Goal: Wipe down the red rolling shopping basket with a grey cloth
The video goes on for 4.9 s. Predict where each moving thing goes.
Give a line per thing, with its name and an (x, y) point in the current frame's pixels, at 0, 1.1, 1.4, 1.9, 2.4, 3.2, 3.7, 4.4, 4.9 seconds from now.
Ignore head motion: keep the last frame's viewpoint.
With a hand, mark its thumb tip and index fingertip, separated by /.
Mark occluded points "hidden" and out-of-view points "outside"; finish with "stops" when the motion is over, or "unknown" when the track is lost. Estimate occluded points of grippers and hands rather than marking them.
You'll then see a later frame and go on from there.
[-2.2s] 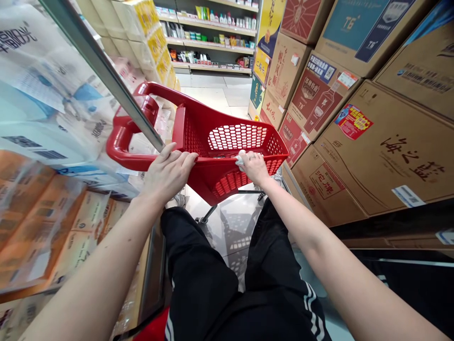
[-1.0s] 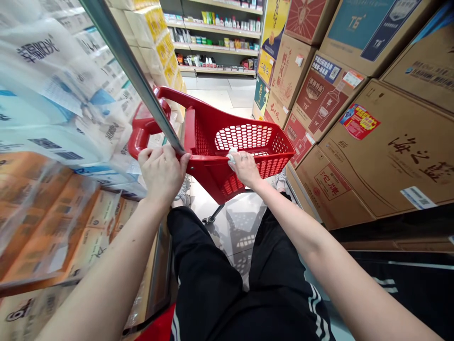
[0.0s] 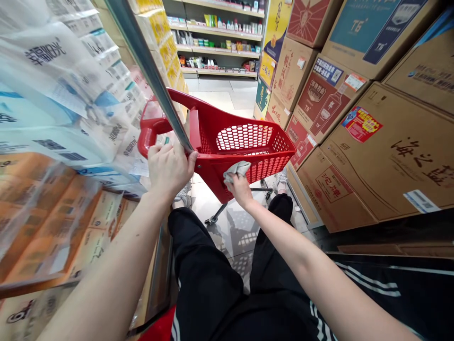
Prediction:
grey cloth: (236, 171) (245, 152) (237, 152) (214, 150) (222, 152) (217, 147) (219, 150) (222, 153) (235, 153)
left hand: (195, 156)/(187, 148) (197, 150)/(198, 150) (199, 147)/(195, 147) (198, 148)/(194, 146) (203, 152)/(197, 154) (205, 154)/(201, 153) (196, 145)/(193, 155) (197, 145)/(194, 156) (198, 145)/(196, 155)
right hand: (227, 183)/(227, 175) (244, 150)/(241, 145) (236, 147)/(233, 143) (212, 145)/(208, 144) (219, 162)/(219, 148) (215, 146)/(214, 141) unknown

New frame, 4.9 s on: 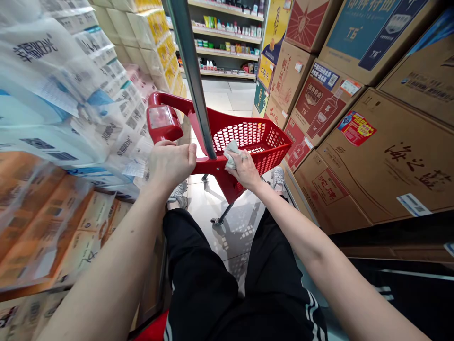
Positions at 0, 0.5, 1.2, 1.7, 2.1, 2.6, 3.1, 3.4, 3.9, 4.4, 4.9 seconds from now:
grey cloth: (231, 155) (228, 162) (223, 173) (226, 173) (230, 171) (234, 158) (235, 155) (222, 153) (228, 159) (227, 160) (222, 161)
left hand: (194, 147)/(192, 158) (186, 147)/(184, 157) (193, 146)/(193, 156) (198, 146)/(197, 155) (203, 146)/(201, 155) (203, 146)/(201, 154) (203, 147)/(202, 156) (200, 146)/(197, 155) (204, 147)/(202, 155) (203, 148)/(201, 154) (202, 152)/(200, 159)

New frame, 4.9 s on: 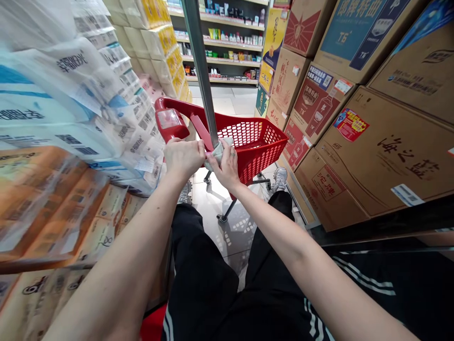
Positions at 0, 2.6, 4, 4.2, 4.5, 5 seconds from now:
red rolling shopping basket: (230, 145) (218, 136) (210, 137) (210, 139) (209, 138) (207, 135)
grey cloth: (220, 152) (228, 145) (223, 148) (223, 148) hidden hidden
left hand: (203, 143)/(202, 151) (214, 134)/(214, 146) (199, 134)/(205, 134) (196, 137)/(195, 151) (203, 138)/(201, 155) (213, 138)/(210, 152)
right hand: (212, 152)/(218, 140) (229, 134)/(223, 134) unknown

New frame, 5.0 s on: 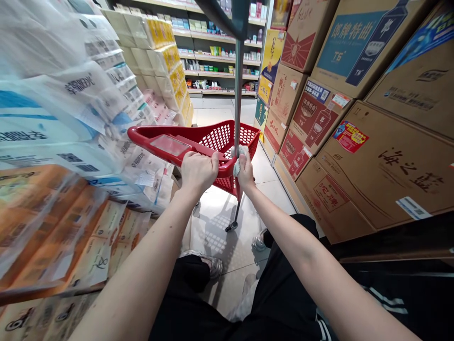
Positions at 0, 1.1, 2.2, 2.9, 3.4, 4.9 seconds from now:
grey cloth: hidden (226, 154) (240, 153) (229, 148) (235, 162) (233, 158)
left hand: (218, 155)/(213, 167) (208, 148)/(211, 132) (186, 145)/(187, 139) (193, 146)/(192, 139) (197, 147)/(193, 139) (201, 146)/(196, 158)

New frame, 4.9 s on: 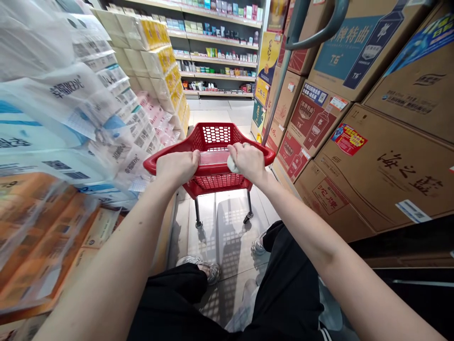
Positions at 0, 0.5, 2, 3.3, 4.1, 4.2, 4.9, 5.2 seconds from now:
red rolling shopping basket: (213, 158) (214, 159) (217, 159) (220, 160) (225, 159) (225, 158) (221, 161) (221, 161)
grey cloth: (232, 163) (231, 157) (223, 162) (234, 154) (235, 147) (232, 147) (228, 153) (230, 150)
left hand: (198, 152)/(193, 164) (202, 156)/(197, 166) (193, 159)/(186, 170) (203, 157)/(198, 167) (209, 153)/(204, 162) (209, 154)/(204, 162) (197, 160)/(202, 178) (197, 158)/(209, 172)
right hand: (230, 147)/(237, 150) (216, 140)/(223, 148) (218, 172)/(216, 146) (229, 145)/(230, 150) (234, 156)/(232, 145) (230, 152)/(229, 147) (234, 148)/(231, 154) (221, 164)/(220, 163)

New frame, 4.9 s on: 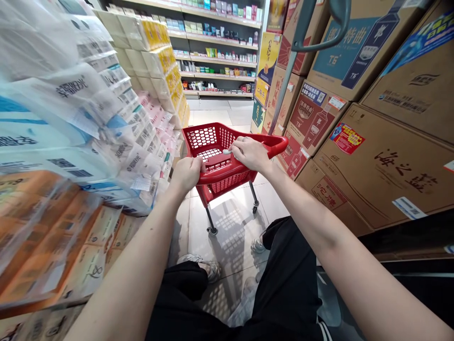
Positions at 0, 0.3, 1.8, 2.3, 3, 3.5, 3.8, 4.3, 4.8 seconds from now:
red rolling shopping basket: (221, 159) (222, 159) (225, 158) (222, 157) (219, 159) (216, 158) (213, 159) (209, 162) (211, 165)
grey cloth: (228, 152) (230, 149) (231, 160) (239, 162) (235, 162) (242, 161) (241, 160) (245, 155) (255, 161)
left hand: (199, 158)/(203, 175) (199, 156)/(210, 170) unknown
right hand: (235, 146)/(231, 152) (222, 161)/(221, 161) (230, 155)/(231, 163) (244, 153)/(242, 162) (242, 179)/(239, 165) (243, 146)/(245, 157) (242, 163)/(242, 157) (243, 150)/(248, 157) (254, 159)/(256, 158)

